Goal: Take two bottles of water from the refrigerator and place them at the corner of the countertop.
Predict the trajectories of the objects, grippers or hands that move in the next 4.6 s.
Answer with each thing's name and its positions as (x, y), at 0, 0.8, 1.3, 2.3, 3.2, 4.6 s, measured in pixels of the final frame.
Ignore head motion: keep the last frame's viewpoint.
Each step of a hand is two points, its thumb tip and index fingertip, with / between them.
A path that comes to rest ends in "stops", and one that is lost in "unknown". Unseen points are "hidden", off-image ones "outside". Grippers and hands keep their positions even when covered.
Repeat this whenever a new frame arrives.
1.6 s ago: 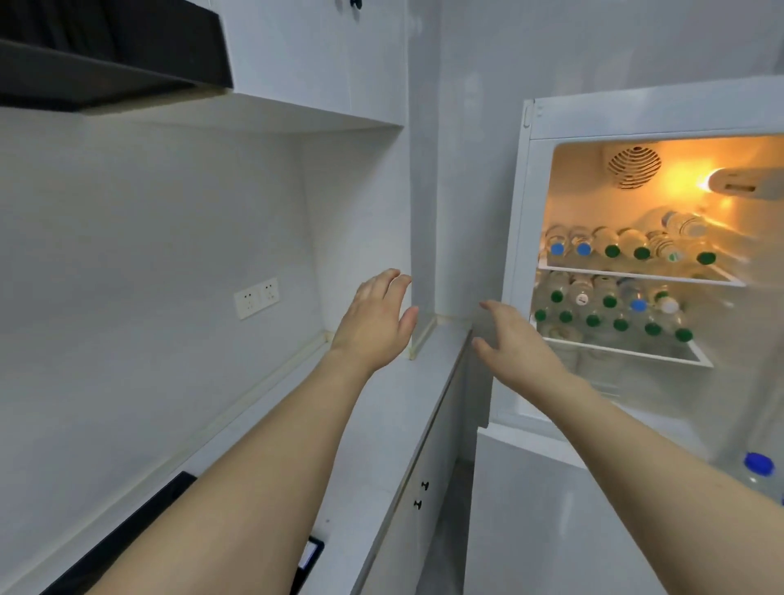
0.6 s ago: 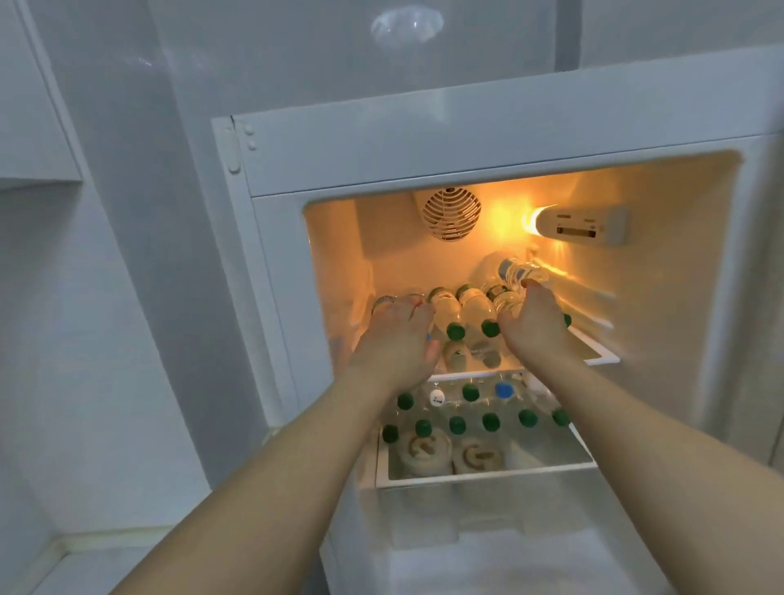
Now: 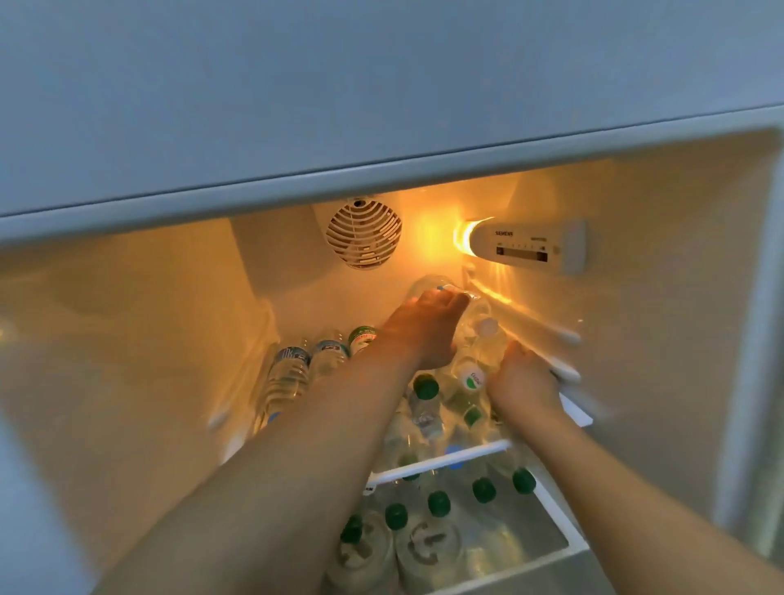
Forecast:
white-capped water bottle with blue label: (472, 313) (463, 290) (416, 305) hidden hidden hidden
clear green-capped water bottle: (501, 358) (525, 345) (560, 329) hidden hidden hidden
left hand: (454, 340)/(469, 294) (490, 290)/(482, 261) (424, 266)/(411, 253) unknown
right hand: (499, 366)/(503, 359) (509, 334)/(521, 331) (562, 261)/(579, 264) unknown

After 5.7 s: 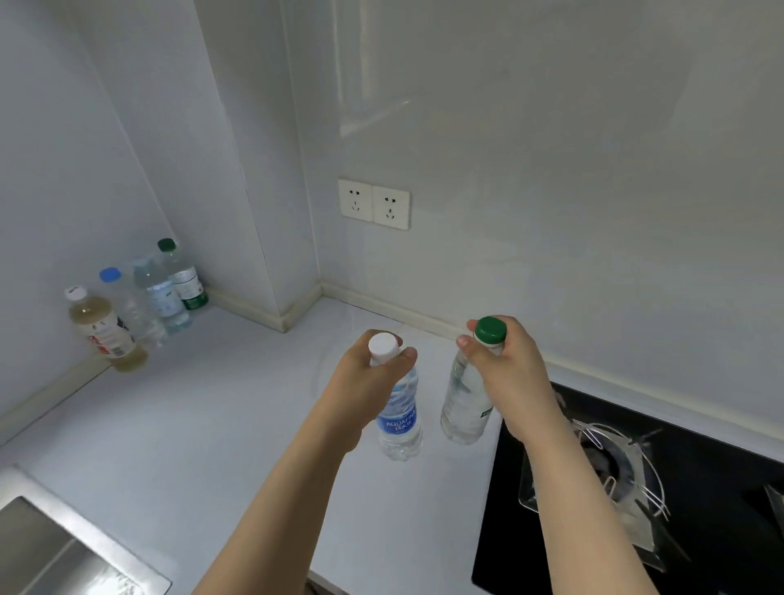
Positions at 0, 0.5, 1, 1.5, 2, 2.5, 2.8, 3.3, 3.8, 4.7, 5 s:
white-capped water bottle with blue label: (396, 405) (197, 362) (73, 373) (36, 388) (32, 374) (28, 375) (18, 381) (18, 381) hidden hidden hidden
clear green-capped water bottle: (472, 388) (257, 339) (119, 338) (65, 349) (44, 346) (49, 347) (49, 347) (49, 347) hidden hidden hidden
left hand: (410, 344)/(404, 344) (192, 305)/(189, 305) (58, 319)/(54, 319) (16, 342)/(8, 337) (11, 340)/(2, 333) (4, 339)/outside (36, 283)/(29, 273) (239, 284)/(240, 268) (474, 309)/(479, 283) unknown
right hand: (461, 332)/(471, 322) (247, 299)/(257, 295) (101, 308)/(110, 301) (40, 338)/(54, 326) (32, 332)/(37, 315) (55, 336)/(57, 315) (111, 316)/(121, 292) (280, 297)/(293, 273) (515, 360)/(541, 327) unknown

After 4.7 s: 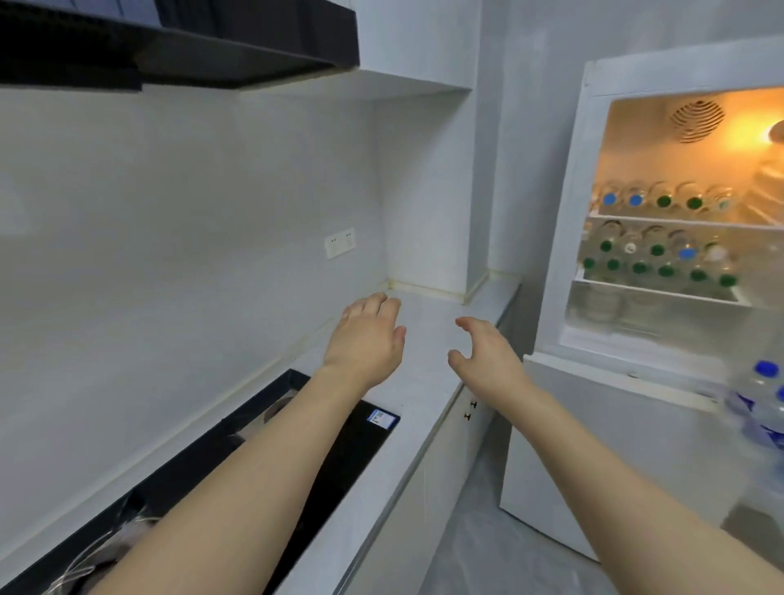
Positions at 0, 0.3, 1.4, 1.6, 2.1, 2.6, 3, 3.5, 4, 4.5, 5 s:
green-capped water bottle with white and green label: (691, 196) (691, 196) (691, 196) (691, 196) (691, 196) (701, 193) (708, 173) (697, 183) (695, 180) (665, 181) (561, 246)
white-capped water bottle with dark green label: (720, 199) (720, 199) (720, 199) (720, 199) (720, 199) (734, 190) (748, 170) (748, 180) (750, 173) (727, 168) (631, 233)
left hand: (399, 324)/(392, 301) (454, 290)/(449, 274) (647, 190)/(654, 175) (677, 176)/(685, 162) (702, 204)/(712, 185) (701, 204)/(721, 184) (728, 144)/(722, 139) (729, 133)/(720, 135) (715, 136)/(713, 138) (682, 135)/(679, 140) (579, 200)/(576, 205)
right hand: (451, 348)/(457, 315) (502, 315)/(509, 289) (691, 205)/(708, 192) (714, 197)/(729, 185) (715, 204)/(745, 183) (729, 196)/(741, 183) (759, 152)/(776, 149) (752, 131)/(763, 131) (763, 129)/(761, 138) (744, 122)/(746, 132) (646, 184)/(646, 196)

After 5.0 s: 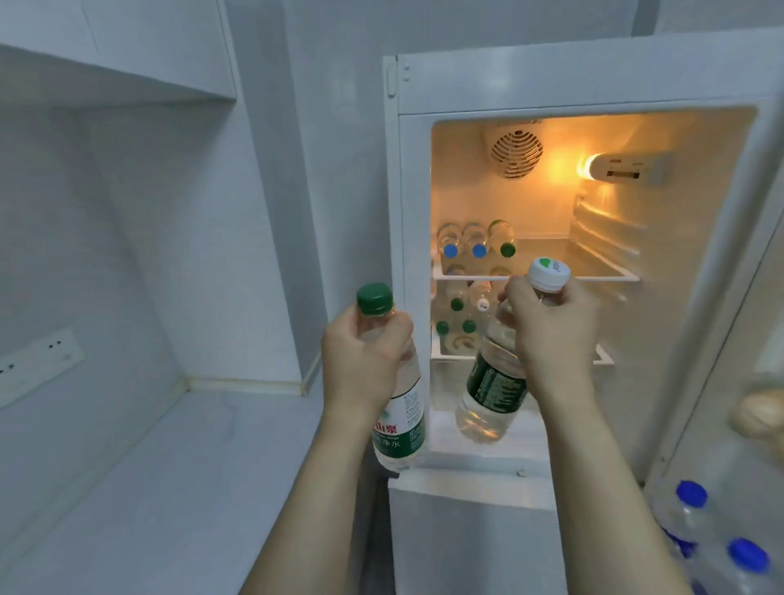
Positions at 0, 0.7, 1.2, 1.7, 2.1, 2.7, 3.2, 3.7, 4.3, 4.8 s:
green-capped water bottle with white and green label: (393, 393) outside hidden hidden hidden hidden hidden hidden hidden hidden
white-capped water bottle with dark green label: (503, 366) outside outside hidden hidden hidden hidden hidden hidden hidden
left hand: (406, 316)/(403, 324) outside unknown
right hand: (513, 279)/(513, 295) (335, 494)/(358, 514) outside unknown

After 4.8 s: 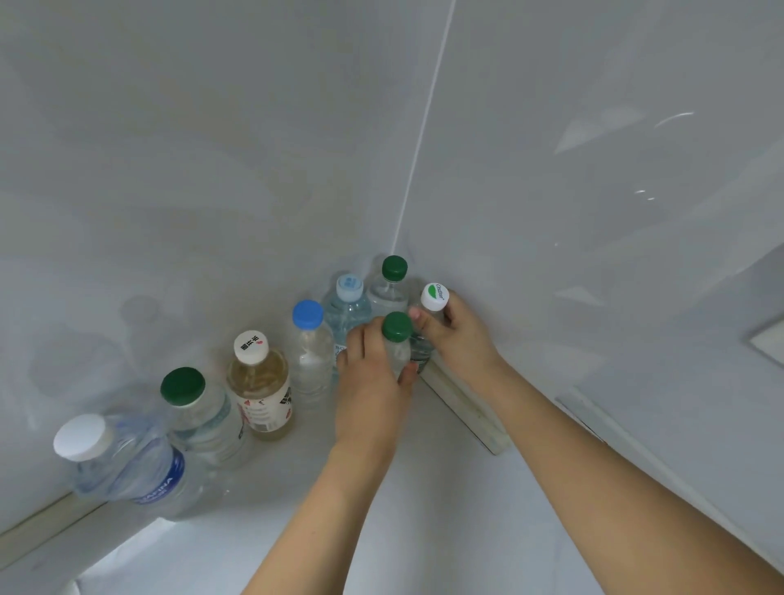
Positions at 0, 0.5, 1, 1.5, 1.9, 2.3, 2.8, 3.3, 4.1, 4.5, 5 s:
green-capped water bottle with white and green label: (394, 352) (372, 357) (372, 357) (372, 357) (372, 357) hidden hidden hidden hidden hidden hidden
left hand: (411, 362)/(382, 321) (402, 370)/(360, 321) (461, 442)/(447, 389) outside unknown
right hand: (410, 308)/(416, 301) (450, 357)/(462, 334) (551, 503)/(561, 447) outside unknown

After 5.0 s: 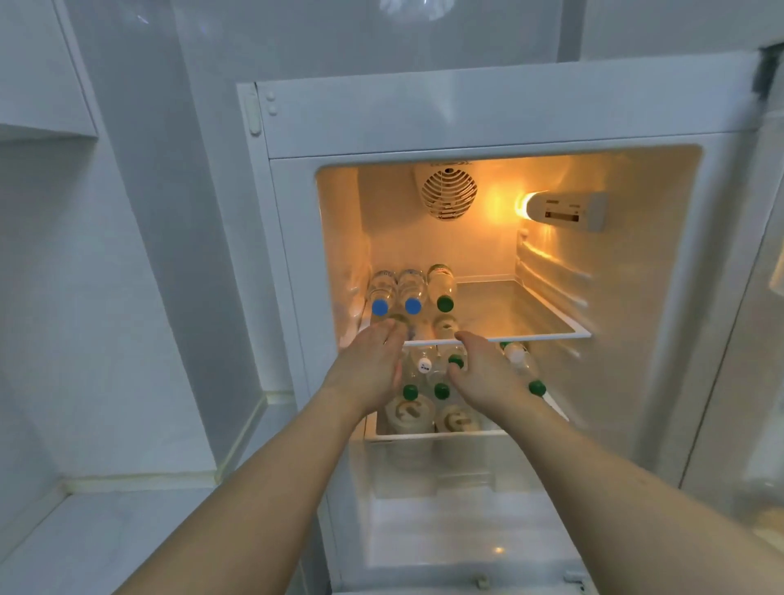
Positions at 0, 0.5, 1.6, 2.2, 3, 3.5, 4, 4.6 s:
blue-capped water bottle with blue label: (412, 292) (412, 292) (429, 263) (441, 262) (386, 386) (299, 585) hidden hidden
green-capped water bottle with white and green label: (442, 287) (442, 287) (493, 266) (523, 276) (523, 293) (414, 485) outside hidden
left hand: (401, 355)/(406, 326) (416, 306)/(415, 294) (439, 238)/(424, 239) (448, 207)/(444, 205) unknown
right hand: (451, 359)/(454, 328) (455, 312)/(459, 286) (498, 212)/(506, 215) (514, 216)/(518, 224) (533, 212)/(539, 223) (401, 398)/(409, 407) outside unknown

